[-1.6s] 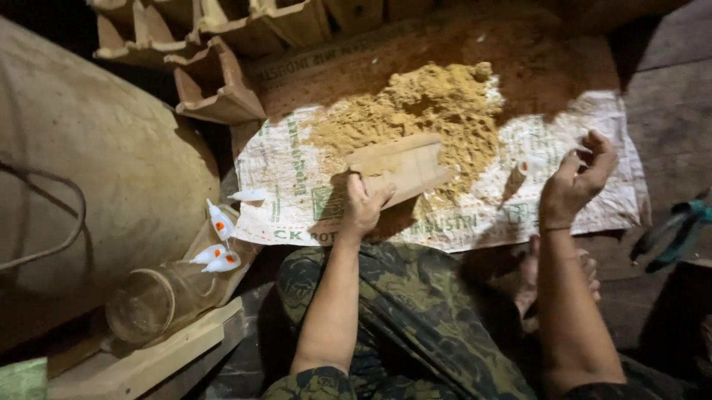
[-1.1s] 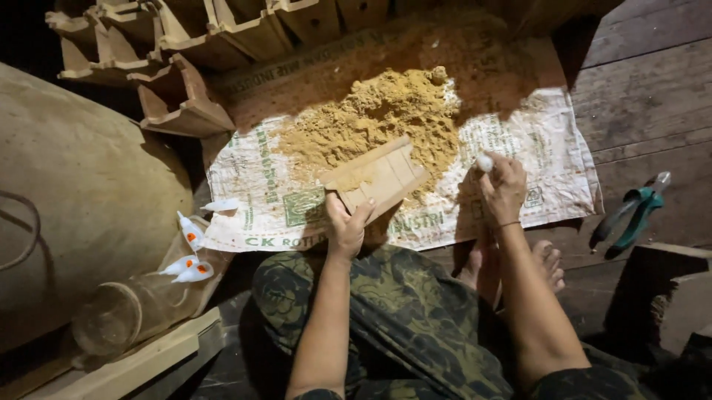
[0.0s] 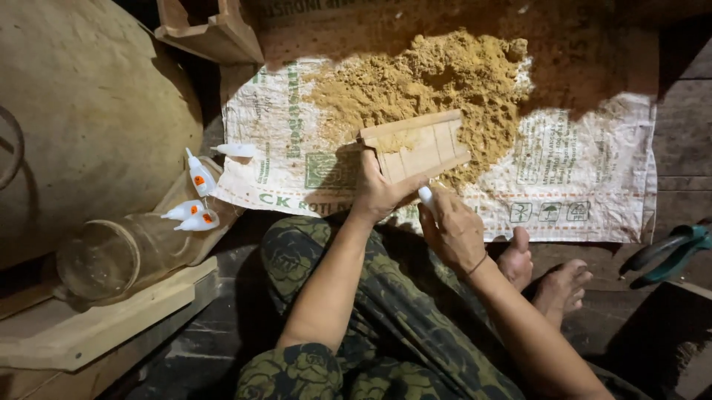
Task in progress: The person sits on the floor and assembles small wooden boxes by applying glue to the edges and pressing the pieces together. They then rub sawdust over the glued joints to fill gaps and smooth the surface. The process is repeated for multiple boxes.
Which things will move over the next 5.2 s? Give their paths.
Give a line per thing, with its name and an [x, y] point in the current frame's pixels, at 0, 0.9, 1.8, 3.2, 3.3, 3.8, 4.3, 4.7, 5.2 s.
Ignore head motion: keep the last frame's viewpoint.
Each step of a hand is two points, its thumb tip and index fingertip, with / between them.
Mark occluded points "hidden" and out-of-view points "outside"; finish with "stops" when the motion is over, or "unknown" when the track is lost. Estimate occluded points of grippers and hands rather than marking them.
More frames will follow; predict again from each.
small wooden box: [414, 150] [414, 148] [404, 144] [402, 145] [395, 144] [411, 145] [410, 144] [409, 146] [407, 149]
white glue bottle: [427, 197] [450, 172] [395, 159] [378, 157] [378, 156] [383, 156] [395, 154] [406, 152] [420, 151]
left hand: [437, 179]/[395, 144] [403, 182]/[371, 142] [354, 143]/[385, 179] [343, 144]/[379, 174] [344, 136]/[394, 163] [358, 142]/[399, 137] [357, 143]/[385, 132] [359, 143]/[374, 128] [363, 143]/[363, 122]
right hand: [422, 208]/[430, 193] [440, 179]/[454, 160] [401, 168]/[402, 159] [388, 163]/[380, 159] [388, 164]/[379, 159] [395, 162]/[385, 158] [406, 161]/[396, 155] [416, 161]/[405, 150] [425, 158]/[420, 147]

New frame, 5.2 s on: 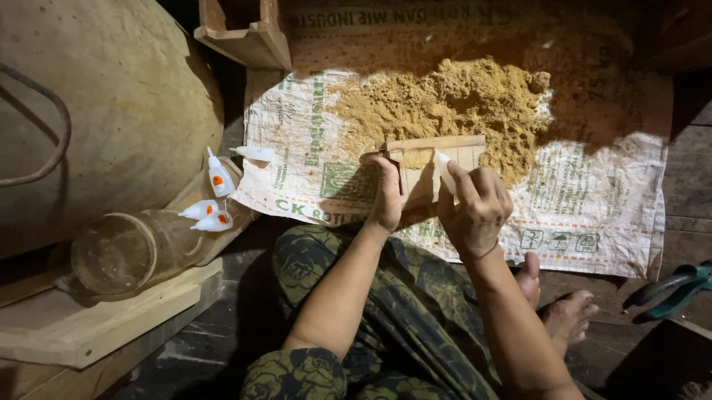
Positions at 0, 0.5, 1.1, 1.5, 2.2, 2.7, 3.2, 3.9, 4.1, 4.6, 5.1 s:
small wooden box: [432, 168] [432, 170] [433, 171] [433, 169] [432, 169] [430, 170] [430, 170] [426, 168] [445, 165] [398, 117] [373, 131]
white glue bottle: [446, 171] [477, 166] [457, 170] [464, 168] [475, 166] [481, 166] [485, 167] [524, 169] [527, 172] [583, 193] [598, 207]
left hand: [390, 157]/[390, 137] [386, 160]/[391, 139] [382, 157]/[386, 136] [386, 160]/[392, 139] [387, 159]/[396, 140] [385, 160]/[389, 141] [378, 161]/[382, 143] [375, 160]/[382, 147] [463, 205]/[424, 160] [413, 163]/[406, 136] [372, 161]/[331, 133]
right hand: [452, 178]/[449, 167] [480, 171]/[483, 163] [462, 172]/[459, 164] [467, 172]/[468, 166] [480, 170]/[482, 164] [485, 169]/[488, 165] [488, 170]/[493, 164] [524, 179]/[541, 170] [524, 183]/[544, 175] [588, 198]/[596, 203] [596, 204]/[612, 206]

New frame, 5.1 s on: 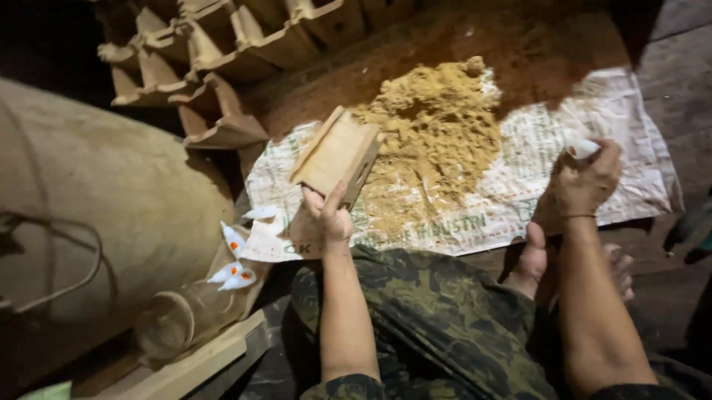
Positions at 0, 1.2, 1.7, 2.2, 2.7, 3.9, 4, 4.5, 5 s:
small wooden box: [337, 158] [446, 140] [439, 154] [439, 157] [407, 183] [385, 173] [391, 176] [402, 192] [403, 193]
left hand: [342, 183]/[307, 172] [278, 191]/[273, 188] [260, 204]/[267, 199] [299, 185]/[323, 193] [389, 204]/[380, 216] [372, 191]/[361, 196] [375, 193]/[365, 199] [388, 205]/[366, 215] [392, 205]/[376, 214]
right hand: [574, 147]/[590, 144] [475, 165]/[480, 157] [466, 166]/[467, 158] [465, 165]/[471, 164] [453, 168]/[447, 178] [439, 157]/[438, 159] [446, 152]/[448, 156] [442, 178]/[444, 173] [441, 172]/[444, 159]

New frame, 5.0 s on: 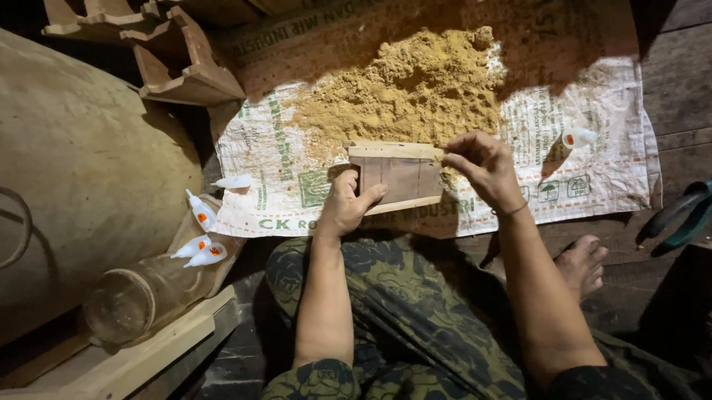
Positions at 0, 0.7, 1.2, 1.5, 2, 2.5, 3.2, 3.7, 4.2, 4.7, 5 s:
right hand: [441, 159]/[445, 144] [436, 164]/[443, 144] [429, 145]/[434, 136] [441, 156]/[443, 139] [435, 131]/[439, 127] [438, 147]/[442, 149] [410, 154]/[421, 133] [463, 137]/[469, 139] [418, 153]/[422, 145] [409, 150]/[418, 134] [423, 159]/[438, 141]

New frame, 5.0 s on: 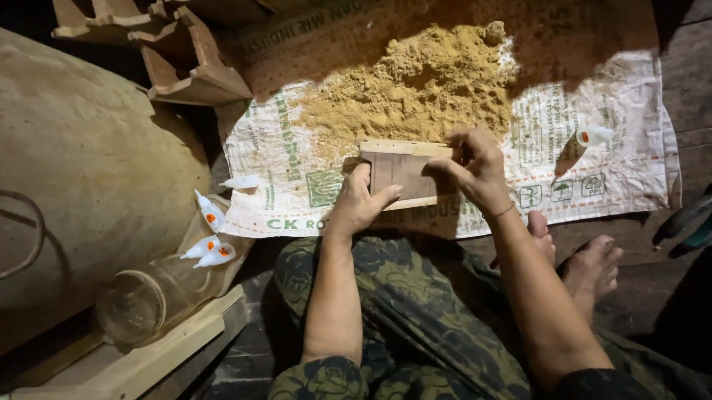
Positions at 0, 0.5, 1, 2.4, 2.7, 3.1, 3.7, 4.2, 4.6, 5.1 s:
right hand: [433, 157]/[449, 139] [430, 162]/[440, 128] [480, 129]/[479, 132] [468, 124]/[475, 126] [402, 158]/[409, 156] [396, 147]/[409, 141] [477, 116]/[478, 111] [404, 145]/[410, 145] [379, 156]/[389, 139] [483, 118]/[481, 120]

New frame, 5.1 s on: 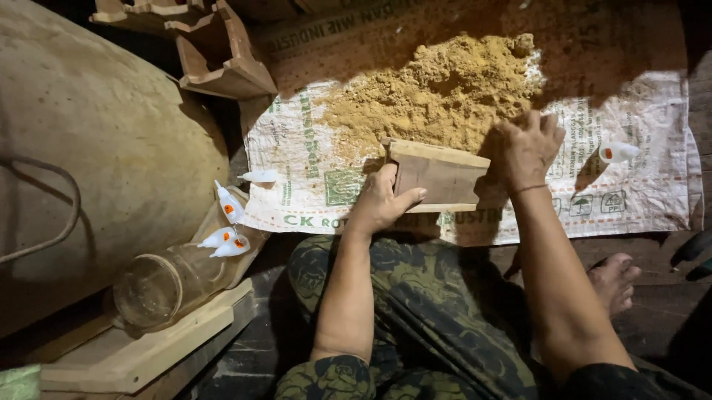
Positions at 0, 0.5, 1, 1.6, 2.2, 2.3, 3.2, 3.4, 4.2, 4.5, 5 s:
right hand: [504, 127]/[502, 129] [431, 145]/[437, 145] [412, 134]/[412, 131] [427, 130]/[440, 116] [496, 140]/[500, 143] [461, 168]/[479, 146] [428, 143]/[426, 135] [405, 151]/[404, 125] [494, 139]/[500, 139] [435, 159]/[444, 156] [425, 163]/[441, 129]

